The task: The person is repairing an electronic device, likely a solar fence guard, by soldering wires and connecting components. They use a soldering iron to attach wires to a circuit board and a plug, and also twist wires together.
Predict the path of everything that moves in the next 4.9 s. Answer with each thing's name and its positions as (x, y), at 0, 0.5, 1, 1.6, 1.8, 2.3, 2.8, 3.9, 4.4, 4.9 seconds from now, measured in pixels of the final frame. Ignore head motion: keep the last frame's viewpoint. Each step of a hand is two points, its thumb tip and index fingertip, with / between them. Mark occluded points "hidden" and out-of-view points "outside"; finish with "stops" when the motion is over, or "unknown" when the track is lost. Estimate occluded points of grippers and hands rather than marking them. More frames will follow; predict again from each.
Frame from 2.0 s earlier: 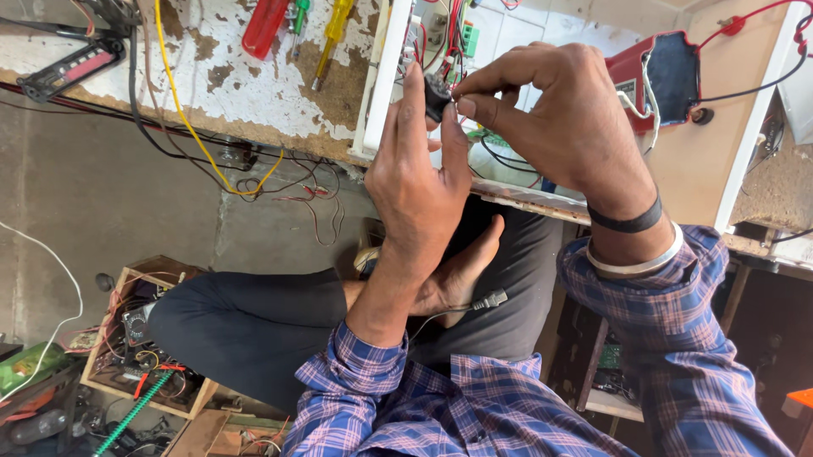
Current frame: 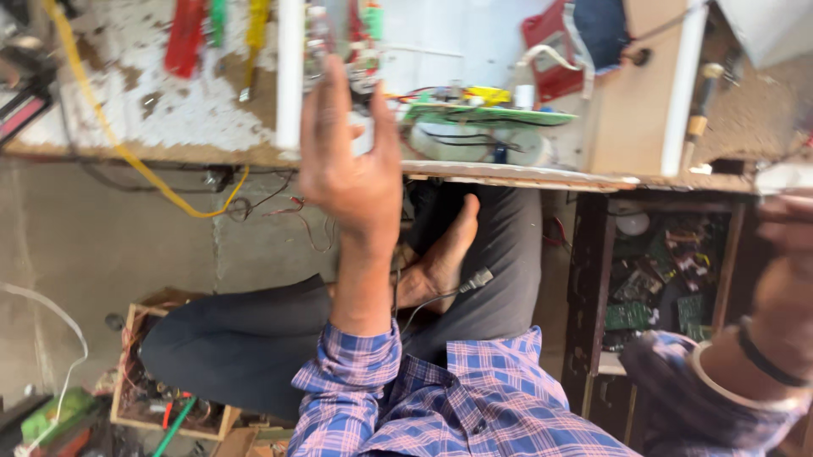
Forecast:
black plug socket: (361, 102) (370, 78) (363, 82) (359, 86) (358, 89) (359, 85) (408, 65) (394, 3) (386, 62) (367, 73)
red and black soldering iron: hidden outside outside (770, 62) outside (779, 208) outside outside outside outside
left hand: (380, 88)/(334, 58) (386, 73)/(352, 37) (383, 82)/(348, 52) (374, 88)/(342, 54) (372, 85)/(339, 51) (372, 82)/(344, 45) (426, 65)/(389, 21) (434, 37)/outside (405, 64)/(369, 25) (386, 70)/(349, 35)
right hand: (779, 198)/(770, 187) outside outside (796, 56)/(779, 46) outside outside outside outside outside outside

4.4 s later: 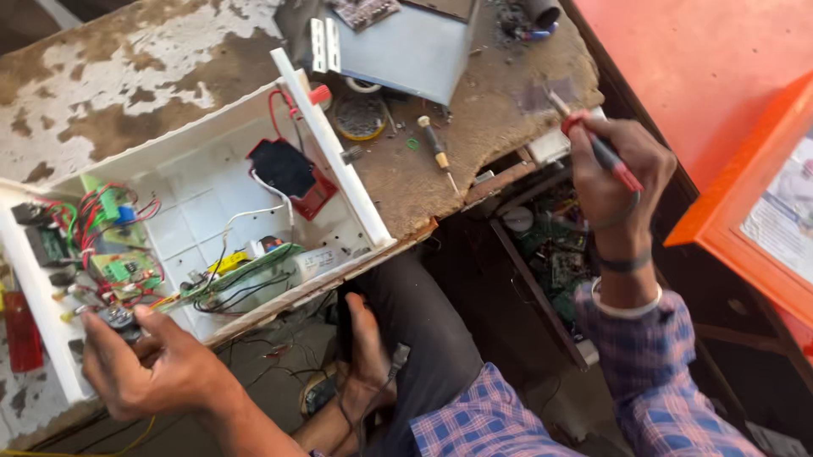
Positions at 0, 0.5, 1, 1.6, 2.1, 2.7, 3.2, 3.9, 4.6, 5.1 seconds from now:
black plug socket: (121, 324) (119, 335) (120, 341) (116, 335) (112, 353) (124, 349) (129, 350) (127, 365) hidden hidden
red and black soldering iron: (588, 137) (424, 135) (404, 98) (470, 171) (368, 171) (323, 190) (261, 252) (229, 286) (220, 292) (240, 267)
left hand: (136, 313)/(88, 316) (134, 321)/(83, 329) (134, 329)/(80, 336) (130, 318)/(75, 328) (134, 336)/(72, 365) (140, 337)/(87, 359) (140, 332)/(94, 356) (131, 340)/(86, 368) (121, 349)/(85, 374) (121, 351)/(95, 372)
right hand: (569, 129)/(570, 126) (410, 136)/(408, 127) (399, 93)/(393, 95) (497, 152)/(479, 173) (406, 167)/(394, 158) (357, 213)/(331, 189) (317, 269)/(271, 252) (278, 288)/(233, 299) (259, 283)/(228, 312) (273, 261)/(254, 283)

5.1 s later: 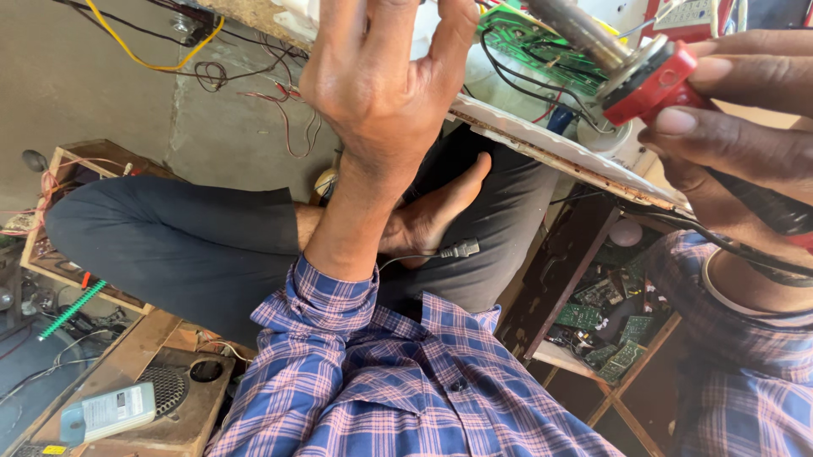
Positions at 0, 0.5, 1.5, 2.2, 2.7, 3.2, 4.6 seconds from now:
black plug socket: hidden hidden hidden (505, 9) (478, 24) outside (497, 59)
red and black soldering iron: (652, 84) (634, 86) (672, 84) outside outside hidden hidden
left hand: outside outside outside outside (490, 13)/outside outside (521, 91)/(471, 17)
right hand: (666, 121)/(672, 131) (651, 130)/(650, 130) (671, 143)/(683, 137) outside outside outside (540, 53)/(524, 20)

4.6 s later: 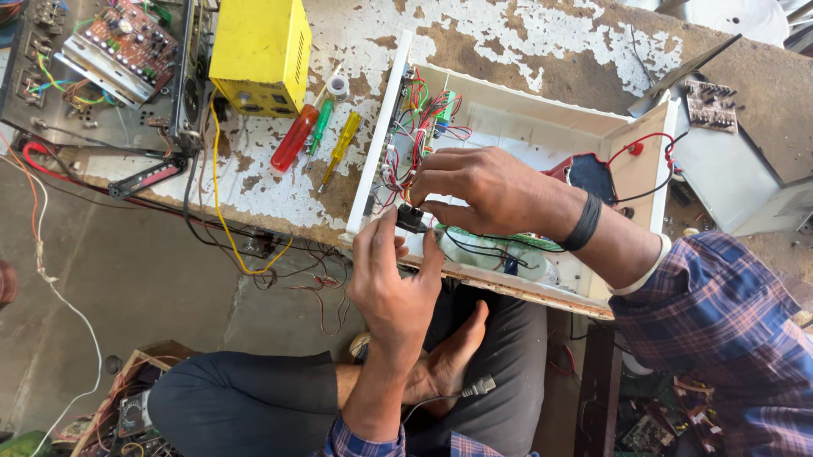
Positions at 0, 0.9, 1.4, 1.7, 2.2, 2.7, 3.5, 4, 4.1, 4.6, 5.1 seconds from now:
black plug socket: (412, 218) (409, 217) (396, 219) (399, 211) (406, 207) (406, 202) (405, 193) (405, 199) (405, 203) (403, 202) (398, 202)
thin red wires: (409, 193) (408, 193) (394, 176) (392, 184) (402, 167) (407, 177) (398, 171) (389, 174) (387, 172) (391, 177) (389, 179)
left hand: (431, 231)/(393, 204) (433, 225)/(389, 204) (419, 224)/(382, 209) (421, 223)/(387, 200) (420, 217)/(394, 184) (423, 213)/(403, 204) (396, 191)/(387, 170) (417, 209)/(389, 179) (420, 207)/(391, 179) (418, 204)/(376, 176) (414, 203)/(374, 156)
right hand: (432, 213)/(419, 201) (426, 210)/(417, 198) (409, 174)/(405, 162) (390, 181)/(392, 167) (415, 162)/(415, 155) (422, 169)/(419, 159) (420, 179)/(410, 166) (403, 169)/(393, 152) (404, 170)/(396, 152) (409, 182)/(402, 174) (404, 197)/(389, 181)

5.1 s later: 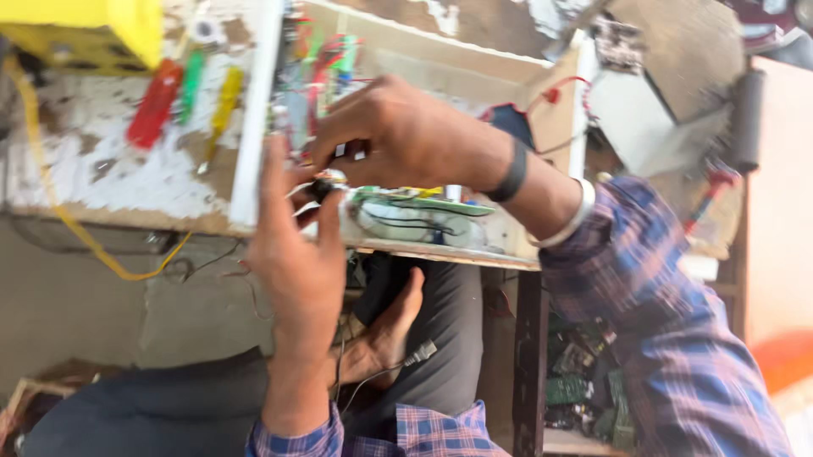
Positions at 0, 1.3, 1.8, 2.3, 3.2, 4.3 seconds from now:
black plug socket: (325, 185) (361, 171) (352, 150) (359, 159) (343, 156) (340, 162)
red and black soldering iron: (714, 188) (714, 188) (714, 188) (714, 188) outside (612, 157)
thin red wires: (309, 159) (350, 126) (340, 103) (342, 108) (346, 116) (334, 125)
left hand: (345, 184)/(285, 130) (382, 181)/(352, 140) (370, 168)/(344, 126) (369, 166)/(353, 127) (359, 161)/(345, 126) (359, 165)/(337, 130)
right hand: (330, 180)/(306, 162) (391, 83)/(390, 78) (665, 220)/(663, 183) (735, 243)/(740, 200) (811, 285)/outside (622, 156)/(601, 144)

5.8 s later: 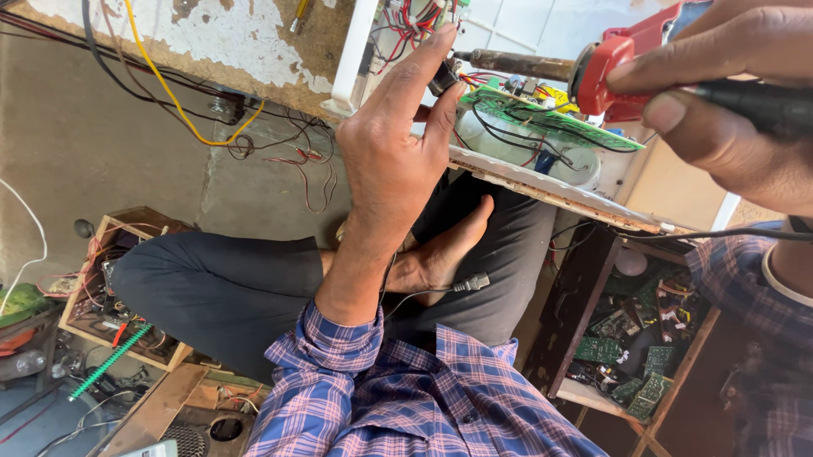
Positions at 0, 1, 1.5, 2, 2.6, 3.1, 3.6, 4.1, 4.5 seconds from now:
black plug socket: (443, 77) (445, 77) (435, 74) (450, 93) (425, 89) (435, 79) (422, 106) (401, 89) (401, 69)
red and black soldering iron: (610, 76) hidden hidden hidden hidden outside hidden hidden hidden
thin red wires: (447, 22) hidden hidden (447, 38) (430, 46) (426, 49) (426, 49) (405, 53) (416, 48)
left hand: (463, 85)/(448, 35) (458, 91)/(450, 45) (452, 83)/(441, 38) (464, 97)/(454, 49) (448, 93)/(433, 63) (457, 75)/(428, 53) (442, 113)/(378, 54) (422, 94)/(364, 34) (424, 80)/(370, 20)

